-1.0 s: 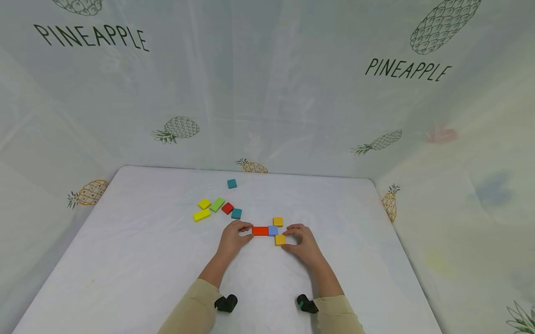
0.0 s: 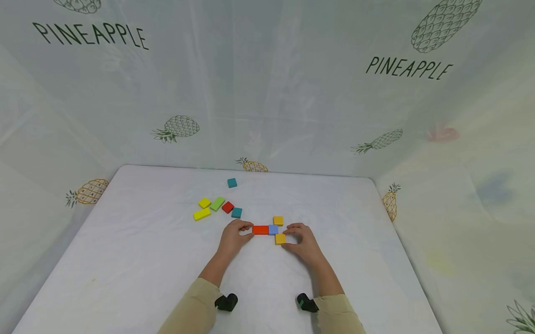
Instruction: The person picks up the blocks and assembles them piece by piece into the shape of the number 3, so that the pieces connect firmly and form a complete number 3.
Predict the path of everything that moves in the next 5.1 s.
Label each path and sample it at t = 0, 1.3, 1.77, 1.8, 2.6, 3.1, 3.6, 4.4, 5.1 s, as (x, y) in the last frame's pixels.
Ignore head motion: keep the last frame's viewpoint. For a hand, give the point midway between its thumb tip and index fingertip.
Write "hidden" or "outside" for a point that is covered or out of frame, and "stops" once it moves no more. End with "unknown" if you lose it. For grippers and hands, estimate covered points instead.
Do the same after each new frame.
teal square block: (237, 212) (237, 212) (237, 212) (237, 212) (235, 214) (236, 214) (246, 216) (265, 227) (277, 240)
left hand: (253, 232) (222, 226) (213, 229) (212, 229) (210, 229) (211, 229) (222, 229) (244, 229) (253, 228)
right hand: (284, 243) (252, 221) (239, 216) (238, 216) (234, 215) (235, 215) (244, 217) (265, 230) (276, 244)

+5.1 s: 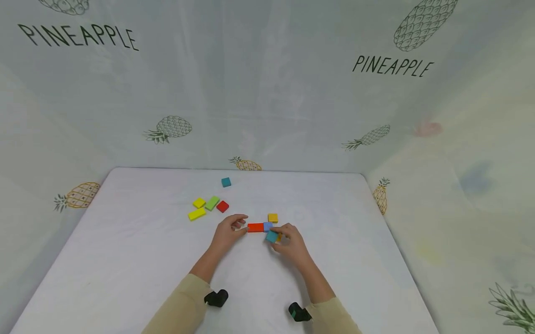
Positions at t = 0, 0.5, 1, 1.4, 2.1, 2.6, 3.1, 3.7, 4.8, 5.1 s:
teal square block: (272, 237) (275, 245) (275, 249) stops
right hand: (271, 240) (276, 248) (276, 252) stops

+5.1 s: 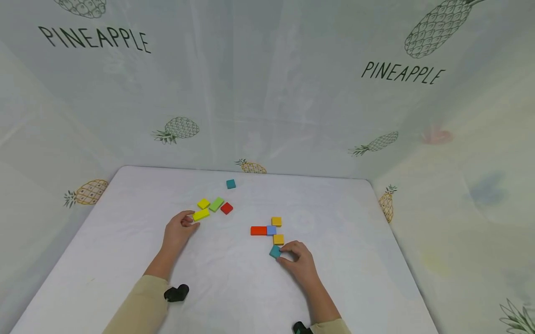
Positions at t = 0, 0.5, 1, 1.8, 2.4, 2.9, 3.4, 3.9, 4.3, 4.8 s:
long yellow block: (201, 215) (201, 215) (201, 215) (227, 227) (247, 241) (259, 249) (260, 254) stops
left hand: (194, 220) (194, 220) (194, 221) (220, 233) (240, 246) (254, 253) (255, 259) stops

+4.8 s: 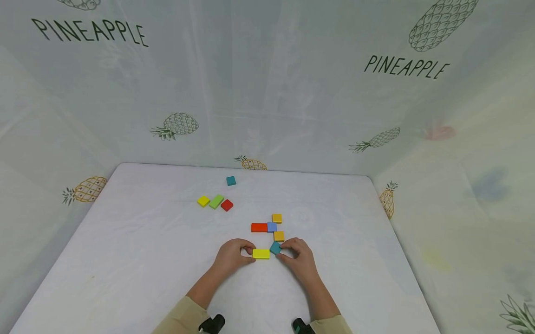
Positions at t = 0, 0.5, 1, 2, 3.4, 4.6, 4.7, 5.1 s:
red square block: (227, 205) (227, 205) (227, 205) (227, 205) (228, 209) (242, 240) (242, 243) (244, 248)
left hand: (256, 260) (256, 259) (255, 255) (225, 212) (226, 213) (239, 245) (240, 247) (241, 253)

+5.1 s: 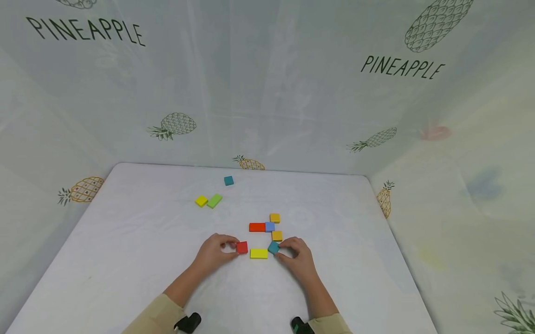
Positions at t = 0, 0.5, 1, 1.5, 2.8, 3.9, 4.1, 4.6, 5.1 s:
left hand: (239, 252) (239, 258) (240, 259) (241, 258) (242, 258) (214, 216) (210, 214) stops
right hand: (277, 254) (277, 254) (277, 253) (277, 253) (278, 251) (237, 199) (231, 197) (226, 191) (226, 185)

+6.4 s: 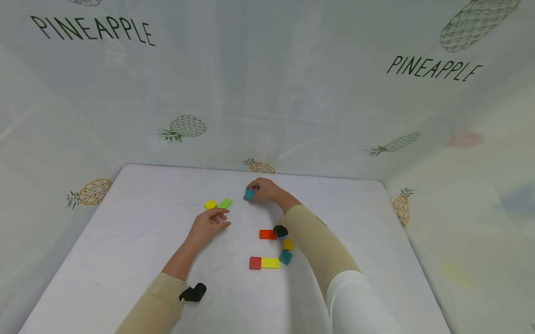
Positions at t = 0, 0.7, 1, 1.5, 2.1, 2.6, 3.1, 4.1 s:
teal square block: (249, 195) (271, 205) (278, 209) (282, 212) stops
left hand: (228, 219) (251, 223) (258, 227) (260, 231) (259, 235) (259, 236) (259, 235) (233, 215)
right hand: (247, 196) (269, 207) (277, 210) (281, 214) stops

